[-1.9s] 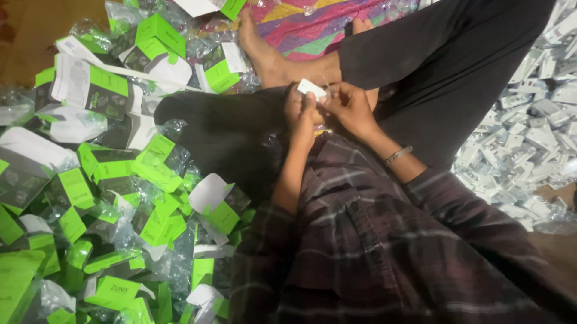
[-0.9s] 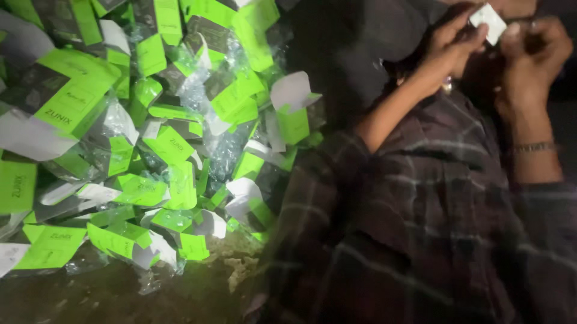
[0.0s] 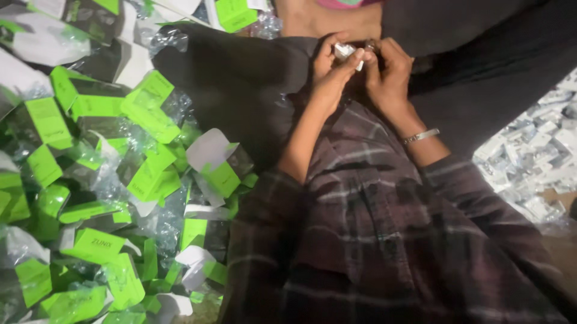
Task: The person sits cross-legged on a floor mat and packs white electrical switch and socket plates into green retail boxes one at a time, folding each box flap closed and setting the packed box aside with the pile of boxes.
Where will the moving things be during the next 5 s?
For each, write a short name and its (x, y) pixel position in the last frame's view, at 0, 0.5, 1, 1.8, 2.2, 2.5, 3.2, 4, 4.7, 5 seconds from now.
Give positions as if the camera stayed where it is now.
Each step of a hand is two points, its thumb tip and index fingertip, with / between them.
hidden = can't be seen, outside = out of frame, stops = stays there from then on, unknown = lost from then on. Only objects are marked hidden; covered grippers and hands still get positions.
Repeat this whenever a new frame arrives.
white switch plate: (349, 56) (354, 67) (340, 57) (347, 61) (346, 68) (346, 67) (351, 71) (358, 76) (309, 87) (104, 142)
clear plastic wrapper: (371, 47) (384, 42) (368, 42) (478, 43) hidden hidden hidden hidden hidden hidden
left hand: (357, 54)/(346, 35) (358, 82)/(368, 47) (334, 46)/(336, 26) (346, 46)/(350, 31) (348, 46)/(350, 28) (348, 50)/(346, 32) (355, 66)/(352, 57) (372, 72)/(371, 64) (321, 86)/(315, 72) (58, 173)/(71, 140)
right hand: (368, 51)/(371, 54) (391, 33)/(386, 46) (366, 55)/(368, 44) (487, 74)/(504, 70) outside (344, 21)/(344, 7) outside (478, 71)/(450, 65) (379, 13)/(374, 8) (344, 40)/(339, 33)

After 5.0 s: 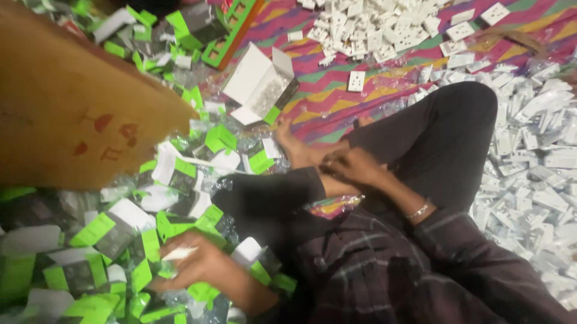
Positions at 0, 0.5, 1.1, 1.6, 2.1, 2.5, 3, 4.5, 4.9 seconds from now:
white switch plate: (179, 254) (334, 186) hidden hidden hidden hidden hidden hidden hidden
left hand: (149, 279)/(162, 253) (315, 175)/(319, 166) (341, 232)/(346, 209) (452, 291)/(472, 284) (356, 165)/(362, 156) (352, 155)/(359, 150) (365, 205)/(365, 194) (338, 176)/(339, 166) (328, 171)/(334, 169)
right hand: (330, 164)/(327, 160) (338, 193)/(333, 176) (492, 150)/(516, 140) (479, 162)/(491, 163) (517, 147)/(518, 147) (375, 167)/(374, 162) (392, 158)/(388, 151) (349, 184)/(336, 173) (352, 188)/(338, 176)

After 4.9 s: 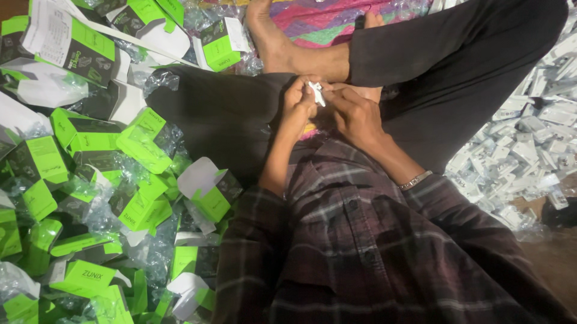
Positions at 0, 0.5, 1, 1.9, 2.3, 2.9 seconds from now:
left hand: (311, 83)/(318, 81) (301, 78)/(308, 72) (316, 88)/(327, 89) (330, 91)/(327, 89) (328, 92)/(326, 90) (316, 85)/(322, 77)
right hand: (337, 111)/(325, 93) (336, 131)/(329, 110) (331, 103)/(329, 92) (332, 98)/(331, 90) (330, 98)/(340, 98) (325, 94)/(328, 86)

